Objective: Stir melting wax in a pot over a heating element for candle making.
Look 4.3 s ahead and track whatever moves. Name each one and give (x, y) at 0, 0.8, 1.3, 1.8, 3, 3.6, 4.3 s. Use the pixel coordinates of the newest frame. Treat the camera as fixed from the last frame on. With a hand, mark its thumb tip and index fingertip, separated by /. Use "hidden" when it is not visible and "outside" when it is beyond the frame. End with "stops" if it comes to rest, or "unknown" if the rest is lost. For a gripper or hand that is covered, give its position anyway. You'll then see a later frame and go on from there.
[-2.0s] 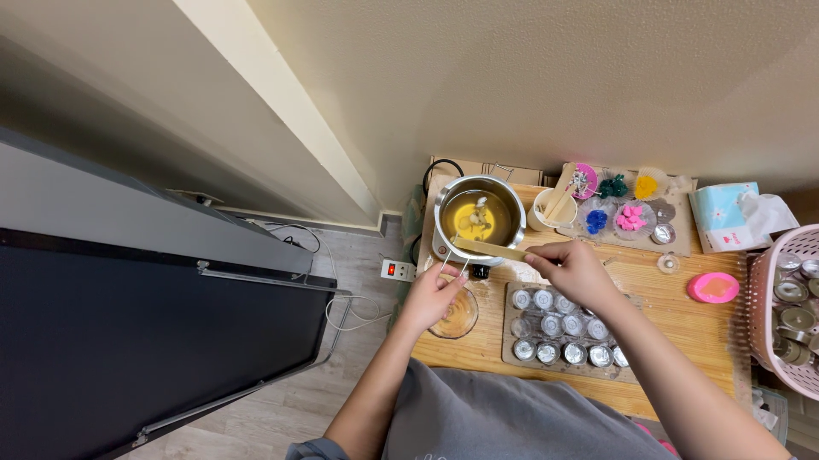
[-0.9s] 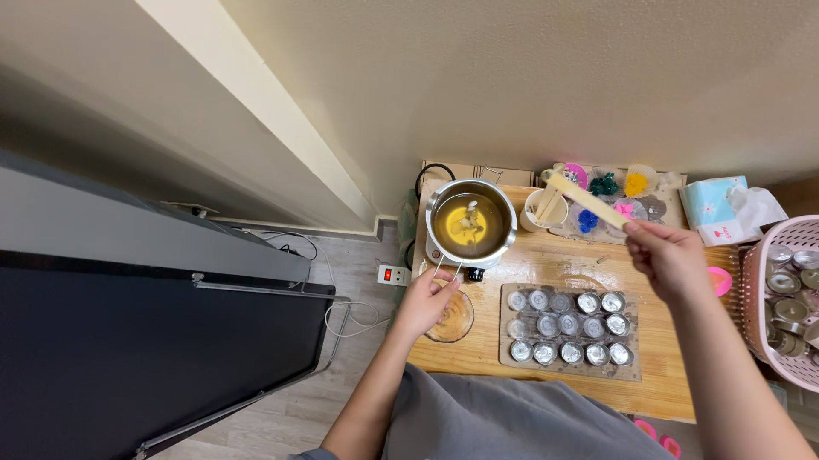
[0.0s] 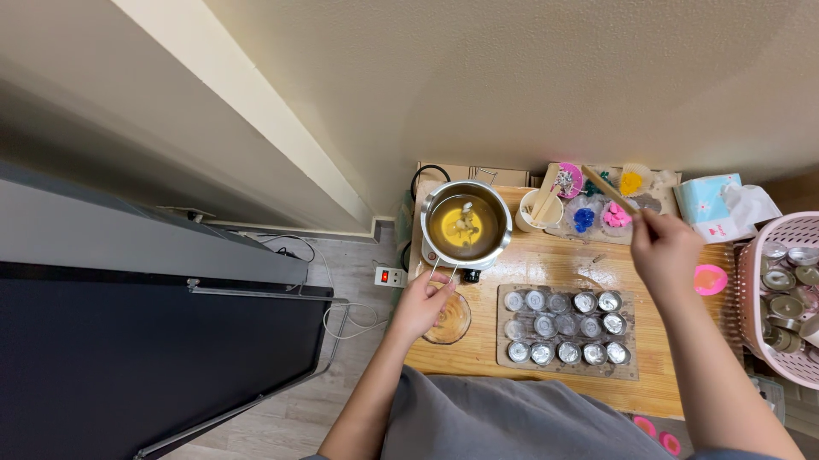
flat wooden stirring stick: (612, 193) (496, 231) (495, 240) (485, 245) (479, 255) stops
right hand: (635, 216)/(639, 216) (520, 239)/(520, 235) (517, 245)/(517, 237) (508, 252)/(510, 248) (512, 264)/(514, 265) (515, 260)/(513, 261) (525, 263)/(517, 264)

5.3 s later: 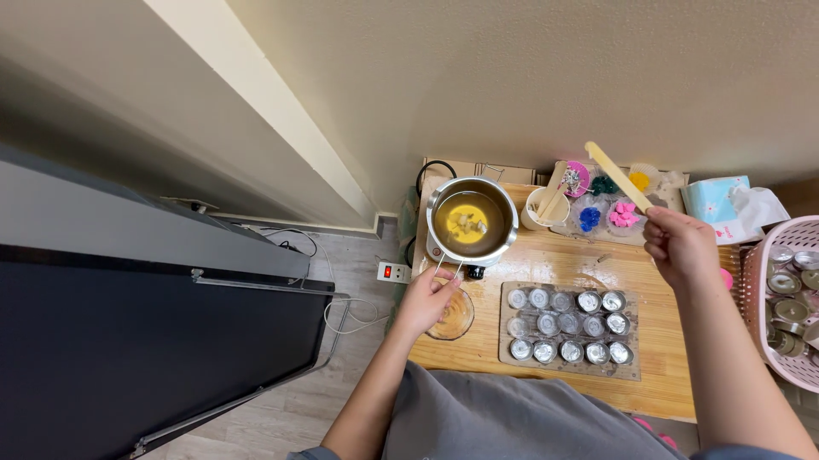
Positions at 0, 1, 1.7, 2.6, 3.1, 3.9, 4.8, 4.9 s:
flat wooden stirring stick: (621, 179) (505, 236) (484, 245) (481, 251) (475, 251) (478, 248) (582, 206) (603, 200)
right hand: (655, 210)/(645, 213) (545, 253)/(542, 246) (509, 257)/(509, 252) (514, 260)/(510, 259) (506, 269)/(502, 263) (512, 266)/(503, 267) (618, 241)/(609, 241) (637, 233)/(628, 231)

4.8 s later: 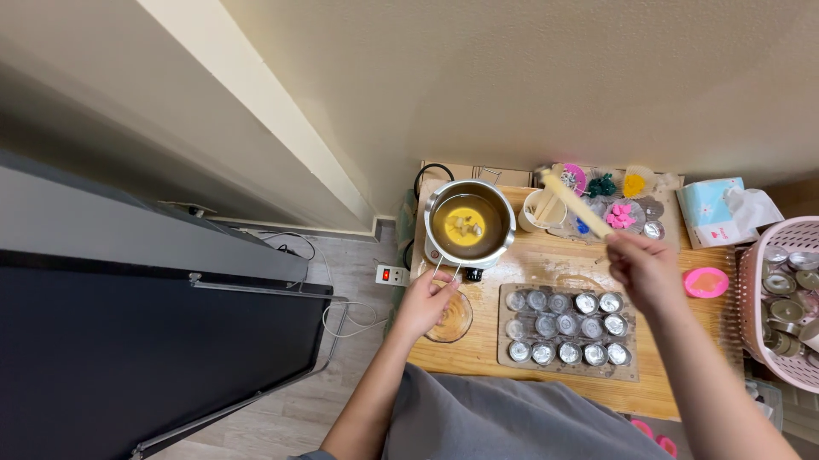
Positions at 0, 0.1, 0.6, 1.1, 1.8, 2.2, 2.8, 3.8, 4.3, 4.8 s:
flat wooden stirring stick: (577, 206) (598, 199) (598, 201) (552, 202) (494, 230) (487, 238) (484, 238) (480, 250) stops
right hand: (614, 240)/(605, 240) (632, 232)/(623, 230) (617, 223)/(624, 219) (589, 228)/(591, 221) (519, 240)/(519, 233) (516, 246)/(513, 240) (516, 246)/(514, 240) (515, 256)/(512, 253) (519, 267)/(513, 262) (527, 260)/(521, 264)

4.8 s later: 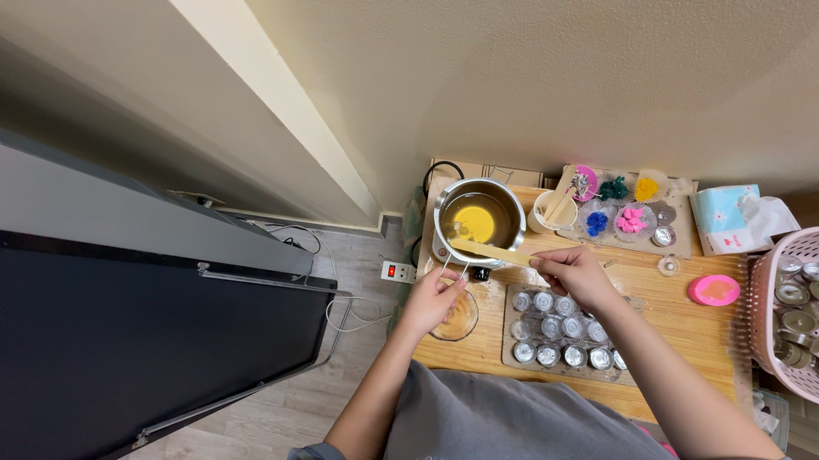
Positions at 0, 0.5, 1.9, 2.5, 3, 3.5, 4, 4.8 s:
flat wooden stirring stick: (493, 253) (496, 242) (493, 253) (490, 257) (494, 253) (494, 254) (582, 213) (613, 210)
right hand: (537, 262)/(531, 267) (534, 253)/(534, 251) (523, 262)/(518, 256) (526, 274)/(520, 268) (532, 265)/(525, 263) (534, 268)/(530, 277) (621, 245)/(613, 248) (635, 237)/(635, 233)

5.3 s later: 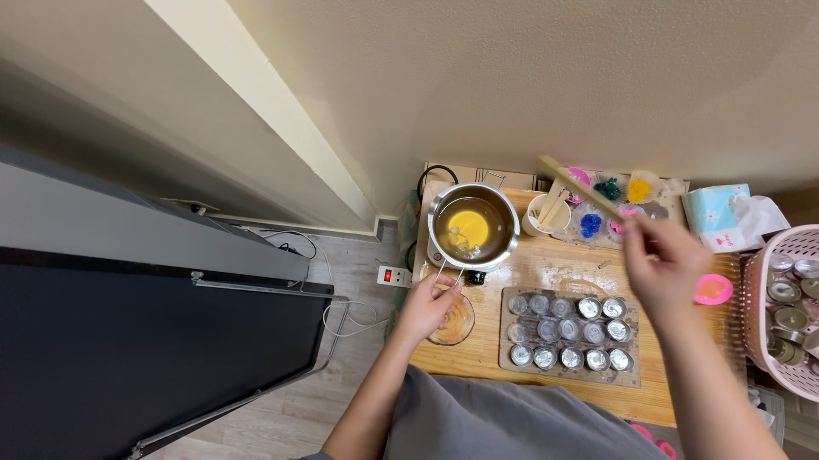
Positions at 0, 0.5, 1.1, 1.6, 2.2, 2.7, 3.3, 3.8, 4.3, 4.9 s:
flat wooden stirring stick: (585, 192) (491, 240) (488, 238) (481, 247) (498, 238) (491, 246) (491, 234) (492, 246) (487, 254) (485, 253)
right hand: (628, 224)/(630, 223) (519, 253)/(518, 244) (519, 248)/(517, 243) (511, 254)/(509, 249) (526, 246)/(525, 238) (519, 251)/(518, 246) (526, 244)/(524, 236) (515, 258)/(515, 250) (518, 261)/(516, 257) (522, 263)/(518, 258)

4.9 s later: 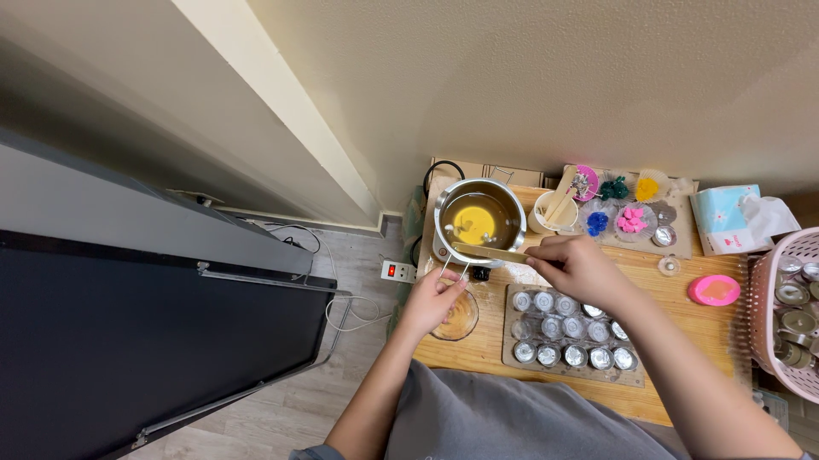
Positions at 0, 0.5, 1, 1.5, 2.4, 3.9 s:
flat wooden stirring stick: (493, 253) (495, 251) (496, 253) (537, 232) (615, 208) (474, 230)
left hand: (464, 283)/(459, 283) (455, 277)/(440, 265) (448, 268)/(434, 249) (439, 268)/(431, 260) (436, 271)/(443, 271) (462, 283)/(460, 283)
right hand: (530, 264)/(525, 258) (536, 263)/(531, 257) (537, 263)/(530, 263) (584, 254)/(575, 253) (639, 228)/(645, 226) (498, 246)/(498, 241)

